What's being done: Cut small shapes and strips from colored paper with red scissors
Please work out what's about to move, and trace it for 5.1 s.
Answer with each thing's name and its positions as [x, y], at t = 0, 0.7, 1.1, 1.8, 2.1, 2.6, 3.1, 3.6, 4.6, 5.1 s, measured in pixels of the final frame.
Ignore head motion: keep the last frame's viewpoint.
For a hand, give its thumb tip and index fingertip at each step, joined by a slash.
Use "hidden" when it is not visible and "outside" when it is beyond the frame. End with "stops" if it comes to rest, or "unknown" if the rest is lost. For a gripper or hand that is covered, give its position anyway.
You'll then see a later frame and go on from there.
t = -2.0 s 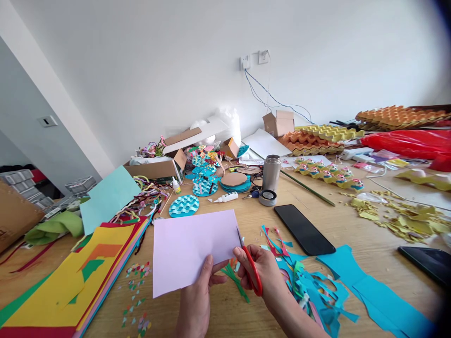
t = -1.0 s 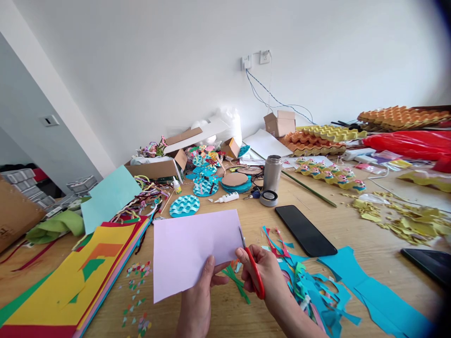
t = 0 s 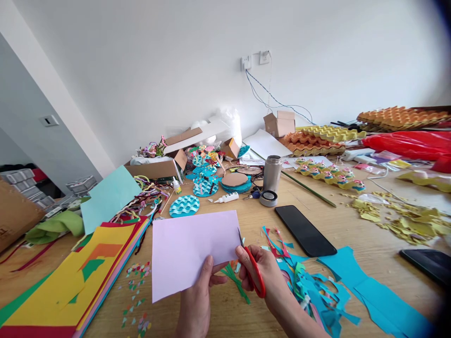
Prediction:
lavender paper sheet: [195, 252] [198, 252] [200, 253] [200, 254] [200, 253] [200, 254] [199, 254] [200, 254] stops
left hand: [215, 255]/[205, 244] [217, 257]/[205, 246] [218, 258]/[209, 248] [219, 259]/[207, 248] [218, 258]/[208, 249] [219, 258]/[211, 249] [218, 259]/[208, 248] [219, 258]/[208, 248] [222, 261]/[210, 251] [222, 261]/[211, 250]
right hand: [231, 249]/[244, 265] [233, 246]/[242, 264] [234, 245]/[244, 261] [234, 246]/[247, 262] [235, 246]/[248, 263] [237, 241]/[246, 260] [237, 240]/[246, 260] [239, 239]/[245, 260] [239, 240]/[251, 256] [238, 242]/[251, 256]

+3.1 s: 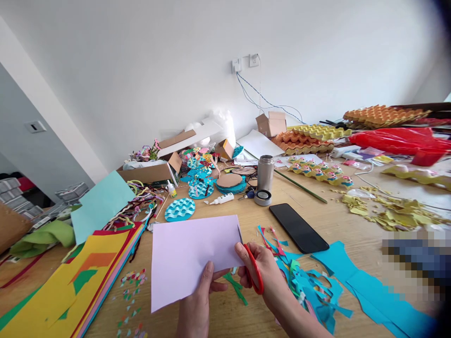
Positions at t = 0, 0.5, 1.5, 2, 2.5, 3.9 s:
left hand: [214, 262]/[204, 251] [215, 261]/[204, 251] [218, 264]/[206, 254] [218, 264]/[207, 253] [219, 264]/[208, 254] [219, 266]/[213, 258]

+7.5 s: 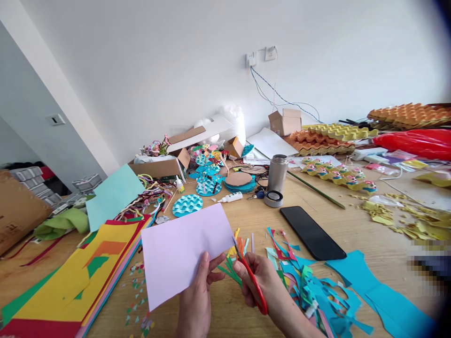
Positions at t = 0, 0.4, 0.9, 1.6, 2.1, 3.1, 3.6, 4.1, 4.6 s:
lavender paper sheet: [186, 252] [187, 251] [190, 251] [192, 252] [193, 252] [195, 253] stops
right hand: [226, 262]/[243, 272] [227, 262]/[243, 273] [228, 262]/[244, 272] [230, 255]/[242, 271] [231, 255]/[242, 272] [234, 252]/[244, 270] stops

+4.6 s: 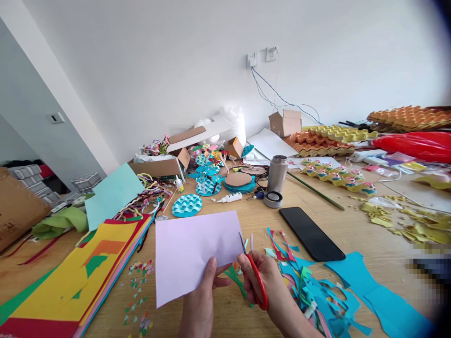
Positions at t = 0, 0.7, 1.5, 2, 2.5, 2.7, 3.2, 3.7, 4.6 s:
lavender paper sheet: [197, 254] [199, 255] [201, 256] [202, 256] [203, 256] [204, 256] [204, 257] stops
red-handled scissors: [254, 269] [256, 268] [257, 266] [258, 265] [259, 264] [259, 264] [259, 263] stops
left hand: [217, 257]/[207, 247] [219, 259]/[210, 249] [221, 259]/[212, 250] [223, 261]/[214, 250] [224, 262]/[215, 251] [225, 262]/[218, 253] [227, 262]/[217, 253] stops
right hand: [233, 252]/[244, 271] [236, 249]/[247, 269] [237, 248]/[248, 267] [237, 250]/[249, 266] [237, 248]/[249, 263] stops

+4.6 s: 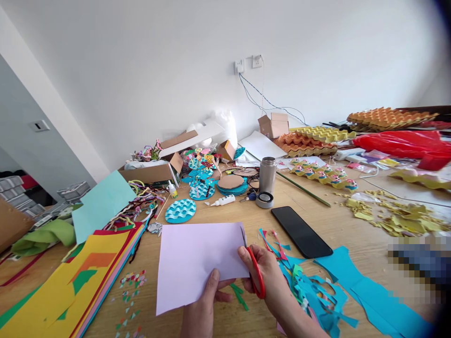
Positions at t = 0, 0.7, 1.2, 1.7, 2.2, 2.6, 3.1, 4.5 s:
lavender paper sheet: [201, 264] [202, 265] [196, 262] [174, 255] [174, 256] [175, 259] [177, 261] [178, 261]
red-handled scissors: [254, 264] [256, 262] [254, 263] [243, 273] [242, 278] stops
left hand: [222, 268]/[214, 258] [223, 269]/[218, 262] [215, 265]/[205, 254] [199, 256]/[189, 246] [198, 254]/[190, 248] [199, 256]/[196, 250] [204, 258]/[198, 252] [204, 258]/[201, 253]
right hand: [232, 249]/[242, 264] [235, 245]/[245, 260] [236, 243]/[243, 266] [223, 258]/[233, 276] [222, 263]/[231, 285] [221, 265]/[228, 283] [222, 264]/[230, 281] [222, 263]/[232, 280]

